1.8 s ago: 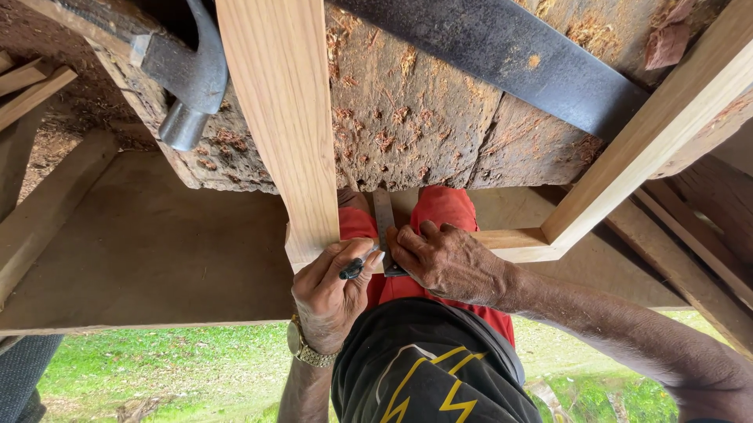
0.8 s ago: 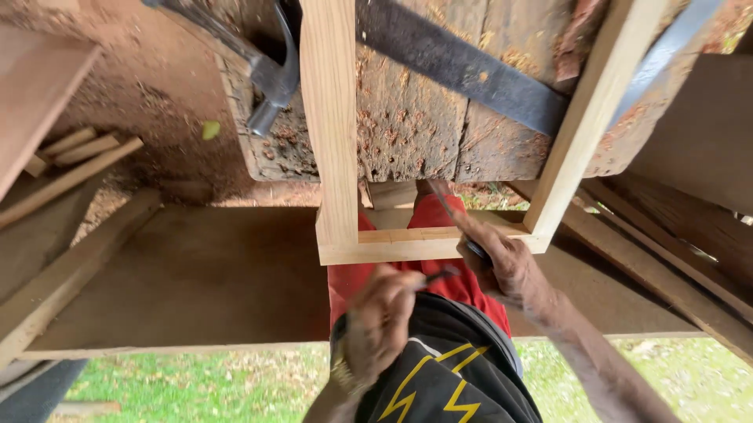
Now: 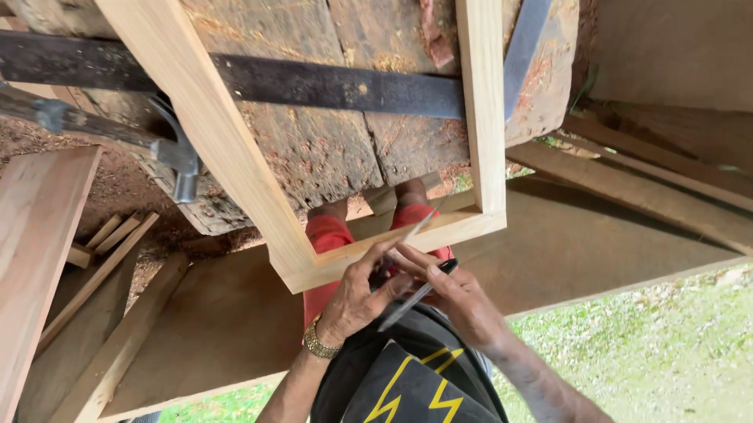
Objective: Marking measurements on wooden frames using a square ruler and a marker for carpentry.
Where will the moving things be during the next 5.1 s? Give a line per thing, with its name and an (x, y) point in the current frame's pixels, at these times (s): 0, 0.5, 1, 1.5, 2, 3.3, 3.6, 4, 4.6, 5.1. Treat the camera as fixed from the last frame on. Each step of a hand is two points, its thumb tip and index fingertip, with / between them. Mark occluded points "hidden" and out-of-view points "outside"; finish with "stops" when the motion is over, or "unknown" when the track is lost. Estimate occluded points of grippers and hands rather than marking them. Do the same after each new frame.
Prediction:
black-capped pen: (418, 295) (557, 265) (519, 226) (476, 213) (466, 210) (447, 202) (447, 202) (443, 202) (438, 205) (572, 181)
small try square with black handle: (402, 249) (406, 230) (408, 227) (408, 226) (408, 225) (407, 220) (406, 221) (405, 221) (405, 224) (411, 220)
left hand: (410, 286)/(403, 247) (395, 260)/(406, 237) (393, 253)/(406, 226) (389, 254)/(406, 227) (391, 251)/(406, 225) (410, 250)/(406, 226) (408, 252)/(405, 225) (409, 250)/(403, 226) (407, 252)/(402, 229) (410, 247)/(410, 222)
right hand: (435, 267)/(402, 249) (593, 237)/(547, 268) (492, 220)/(475, 215) (446, 214)/(443, 208) (440, 213)/(437, 210) (428, 208)/(432, 212) (426, 207)/(431, 212) (424, 208)/(430, 213) (418, 213)/(423, 211) (532, 185)/(520, 196)

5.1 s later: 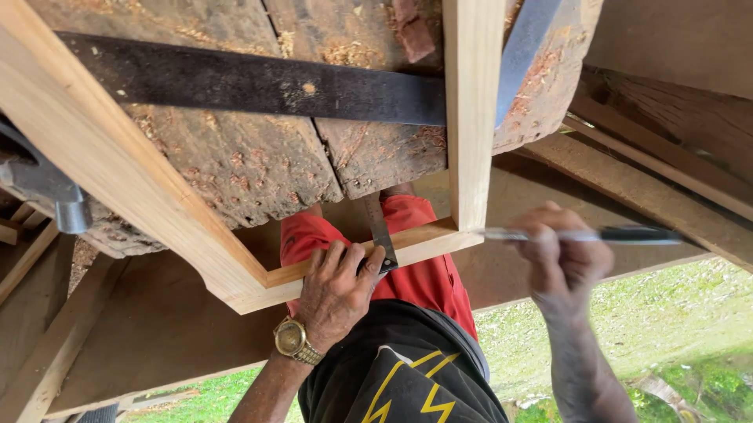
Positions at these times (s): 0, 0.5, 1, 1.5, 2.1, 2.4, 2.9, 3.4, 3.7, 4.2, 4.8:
black-capped pen: (579, 235) (502, 219) (478, 233) (475, 227) (463, 228) (459, 225) (451, 221) (615, 226) outside (290, 314) (242, 275)
small try square with black handle: (381, 241) (415, 229) (416, 227) (416, 228) (412, 228) (412, 227) (411, 227) (412, 231) (330, 317) (69, 301) outside
long wooden frame: (382, 256) (382, 256) (382, 256) (382, 256) (382, 256) (382, 256) (382, 256) (382, 256) (382, 256) outside hidden
left hand: (379, 272)/(379, 246) (413, 265)/(416, 234) (412, 264)/(418, 233) (408, 260)/(416, 232) (411, 261)/(413, 238) (409, 259)/(410, 237) (409, 259)/(409, 239) (405, 261)/(412, 237) (326, 354)/(321, 326) (100, 376)/(108, 380) outside
right hand: (530, 234)/(512, 239) (477, 214)/(464, 219) (446, 226)/(450, 226) (442, 221)/(445, 221) (436, 228)/(439, 224) (432, 225)/(439, 223) (427, 223)/(434, 222) (580, 223)/(567, 223) (751, 192)/(692, 204) (289, 333)/(308, 301) (223, 306)/(263, 275)

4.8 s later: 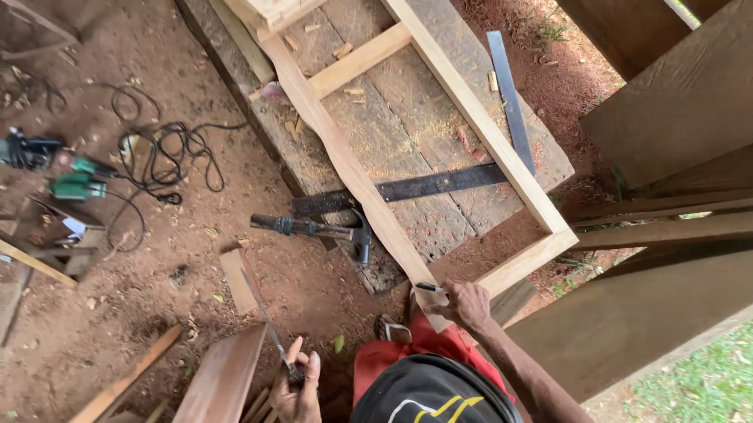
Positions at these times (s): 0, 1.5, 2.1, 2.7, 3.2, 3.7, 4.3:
black-capped pen: (433, 289) (437, 276) (437, 280) (435, 271) stops
small try square with black handle: (273, 331) (269, 159) (360, 117) (411, 122) stops
long wooden frame: (360, 61) (364, 67) (366, 75) (364, 70) (362, 71) (361, 69) (360, 65)
left hand: (315, 357)/(300, 342) (283, 199)/(275, 184) (355, 165)/(342, 150) (399, 169)/(397, 152) (403, 168)/(400, 148) stops
right hand: (426, 311)/(444, 292) (418, 306)/(439, 275) (422, 309)/(442, 278) (428, 300)/(437, 272) stops

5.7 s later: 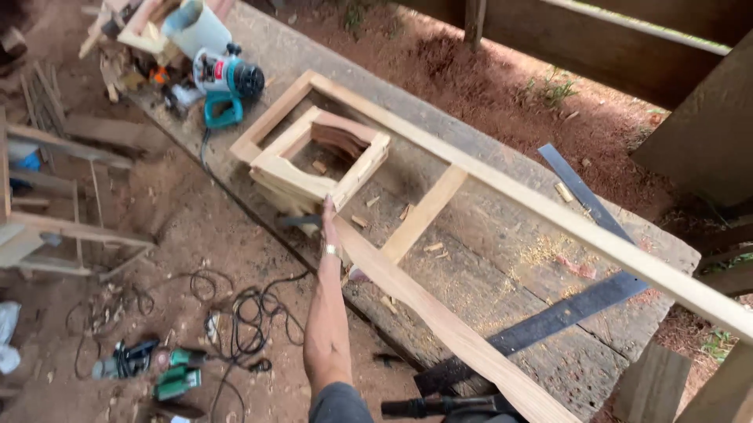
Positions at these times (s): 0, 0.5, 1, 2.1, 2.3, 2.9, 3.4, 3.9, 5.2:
black-capped pen: hidden hidden hidden outside outside outside outside outside (699, 372)
small try square with black handle: (302, 220) (320, 248) (395, 305) (453, 366) (442, 382) outside (703, 384) (696, 356) (690, 343)
long wooden frame: (424, 215) (447, 236) (537, 300) (565, 347) (577, 340) (614, 346) stops
stack of small wooden frames: (320, 159) (341, 178) (407, 225) (461, 267) stops
left hand: (327, 190)/(323, 197) (353, 218)/(342, 239) (435, 287)/(432, 312) (471, 329)/(455, 351) (451, 346)/(444, 367) outside (691, 387)/(679, 385) (690, 364)/(685, 357) (690, 355)/(688, 350)

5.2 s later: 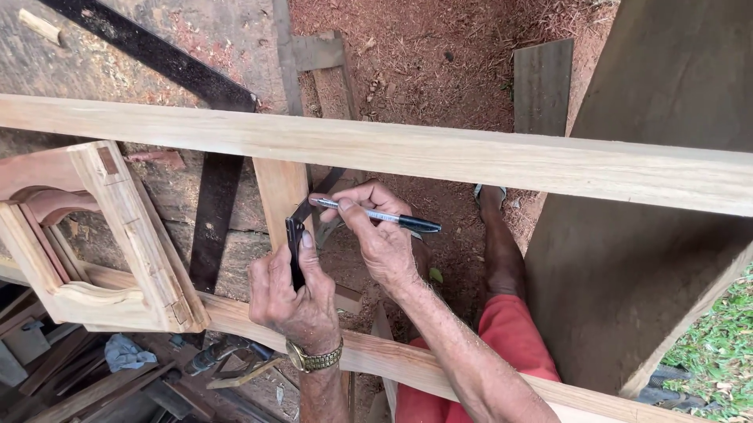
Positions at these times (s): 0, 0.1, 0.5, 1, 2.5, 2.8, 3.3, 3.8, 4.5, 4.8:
black-capped pen: (379, 215) (378, 215) (375, 209) (372, 213) (378, 259) (374, 256) (374, 252) (376, 250) stops
small try square with black handle: (306, 211) (306, 211) (306, 211) (305, 212) (316, 245) (314, 247) (314, 245) (314, 244) stops
left hand: (304, 237)/(293, 235) (305, 237)/(293, 234) (306, 238)/(295, 234) (306, 236)/(295, 235) (309, 275)/(299, 276) (308, 274)/(298, 277) (308, 273)/(298, 274) stops
right hand: (343, 203)/(336, 203) (342, 202)/(336, 202) (337, 198)/(333, 197) (334, 201)/(328, 199) (355, 258)/(346, 249) (351, 251)/(344, 242) (350, 248)/(343, 241) stops

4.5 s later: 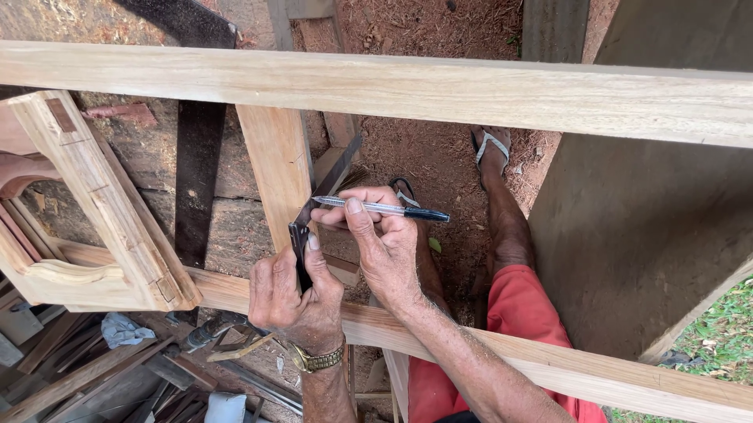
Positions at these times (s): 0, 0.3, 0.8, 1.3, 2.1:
black-capped pen: (381, 208) (380, 207) (368, 220) (381, 358) outside
small try square with black handle: (314, 204) (314, 203) (314, 203) (347, 268) (378, 418)
left hand: (308, 236)/(297, 237) (307, 235)/(298, 237) (307, 236)/(297, 239) (342, 332)/(339, 328) outside
right hand: (352, 203)/(345, 199) (350, 203)/(343, 199) (338, 220)/(330, 216) (378, 363)/(358, 316) outside/(401, 410)

